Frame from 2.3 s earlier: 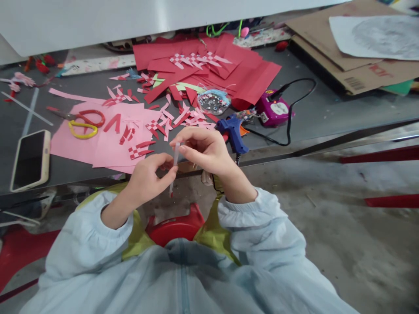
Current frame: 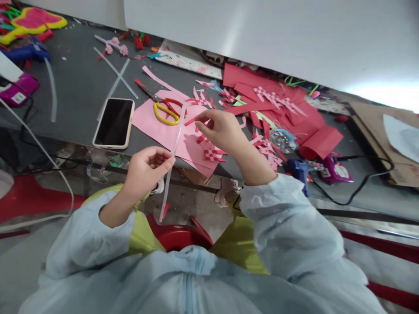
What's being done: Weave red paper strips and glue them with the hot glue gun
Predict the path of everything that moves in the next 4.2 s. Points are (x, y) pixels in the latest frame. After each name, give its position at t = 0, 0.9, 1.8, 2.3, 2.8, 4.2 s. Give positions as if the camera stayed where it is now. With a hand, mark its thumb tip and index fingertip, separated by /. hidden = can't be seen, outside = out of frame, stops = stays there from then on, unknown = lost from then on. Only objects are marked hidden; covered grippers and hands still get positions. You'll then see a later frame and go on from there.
long translucent glue stick with red scrap on its end: (172, 162) (161, 158) (184, 169) (215, 179) (226, 182) (230, 176)
scissors with red and yellow handles: (160, 104) hidden (258, 203) (255, 223) (250, 220) (252, 210)
left hand: (175, 160)/(171, 159) (162, 161)/(159, 160) (192, 165)/(188, 163) (215, 183)/(213, 180) (227, 186)/(224, 183) (233, 180)/(229, 176)

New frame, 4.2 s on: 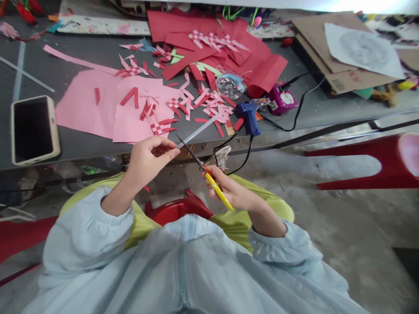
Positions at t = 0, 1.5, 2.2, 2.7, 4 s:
scissors with red and yellow handles: (206, 173) (209, 170) (209, 162) stops
right hand: (203, 191)/(201, 178) (205, 179)/(208, 181) (211, 171)/(210, 178) (207, 170)/(208, 176) (211, 174)/(210, 177)

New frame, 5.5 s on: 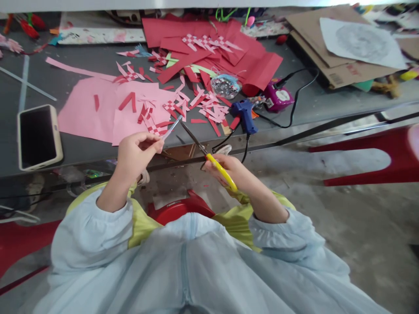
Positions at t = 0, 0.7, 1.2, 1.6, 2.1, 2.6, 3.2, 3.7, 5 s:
long translucent glue stick with red scrap on its end: (154, 147) (141, 159) (136, 163) (134, 164) (132, 165) (135, 163) (135, 163) (138, 162) (141, 163)
short translucent glue stick piece: hidden (174, 127) (174, 127) (174, 127) (172, 132) (176, 121) (180, 125) (179, 126) (193, 134)
scissors with red and yellow handles: (208, 156) (220, 136) (218, 116) (211, 113) (219, 111) stops
left hand: (162, 144)/(162, 142) (152, 143)/(149, 139) (151, 143)/(147, 140) (151, 143)/(149, 141) (150, 145)/(149, 142) (151, 144)/(149, 142) (152, 143)/(147, 141) (151, 143)/(148, 141) (144, 130)/(140, 132)
right hand: (200, 164)/(210, 171) (224, 147)/(230, 146) (217, 121)/(228, 124) (203, 118)/(203, 118) (179, 123)/(177, 127) (179, 121)/(181, 120) (181, 129)/(178, 131) (185, 127)/(180, 130) (194, 137)/(188, 135)

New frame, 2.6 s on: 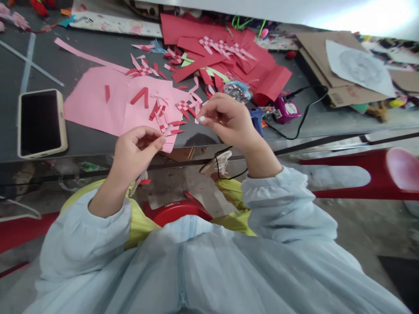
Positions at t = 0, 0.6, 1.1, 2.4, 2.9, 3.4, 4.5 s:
long translucent glue stick with red scrap on its end: (151, 159) (151, 159) (153, 158) (155, 158) (89, 93) (39, 22) (68, 38)
short translucent glue stick piece: (199, 120) (209, 123) (215, 123) (223, 134) (231, 120) (234, 108) (319, 161)
left hand: (164, 141)/(162, 139) (166, 140)/(160, 138) (165, 140)/(161, 137) (160, 126)/(154, 127) (48, 40)/(38, 45) (13, 17)/outside (218, 135)/(214, 151)
right hand: (198, 120)/(196, 119) (204, 128)/(196, 130) (212, 126)/(201, 129) (217, 137)/(205, 136) (222, 126)/(209, 125) (223, 116)/(212, 121) (296, 159)/(277, 157)

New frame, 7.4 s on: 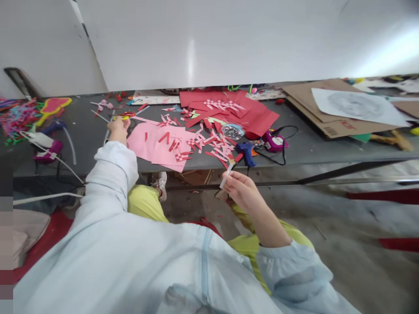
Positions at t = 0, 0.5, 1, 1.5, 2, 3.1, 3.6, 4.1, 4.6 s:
short translucent glue stick piece: (227, 176) (230, 176) (241, 155) (228, 152) (227, 145) (231, 136) (232, 141) (230, 140) (227, 138)
blue hot glue gun with orange trigger: (245, 151) (245, 151) (245, 151) (245, 151) (245, 151) (245, 141) (237, 141) (236, 142) (232, 142)
left hand: (119, 109)/(120, 113) (138, 117)/(141, 116) (219, 142)/(216, 147) (229, 150)/(229, 149) (227, 144)/(225, 146) (230, 136)/(226, 136) (226, 146)/(232, 140) (225, 144)/(229, 139) (225, 141)/(225, 137)
right hand: (226, 177)/(222, 178) (230, 178)/(227, 177) (239, 157)/(239, 159) (226, 153)/(226, 154) (239, 155)/(238, 153) (243, 150)/(245, 156) (234, 152)/(238, 157) (233, 151)/(237, 156) (229, 150)/(232, 156)

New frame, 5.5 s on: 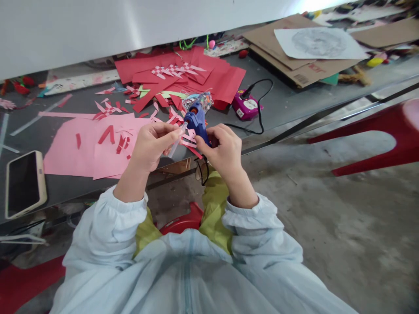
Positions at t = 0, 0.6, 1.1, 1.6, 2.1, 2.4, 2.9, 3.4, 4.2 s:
blue hot glue gun with orange trigger: (197, 118) (197, 120) (197, 113) (193, 114) (193, 120) (194, 121) (193, 123) (195, 121) (189, 128)
left hand: (184, 134)/(180, 136) (180, 135)/(163, 128) (181, 136)/(171, 128) (177, 138)/(177, 132) (186, 141)/(182, 136) (186, 142)/(182, 139) stops
right hand: (195, 136)/(203, 141) (196, 139)/(203, 139) (199, 135)/(207, 130) (196, 135)/(205, 123) (201, 140)/(205, 126) (201, 142)/(205, 127) (200, 142)/(205, 129) (200, 141)/(204, 130) (197, 141)/(200, 131)

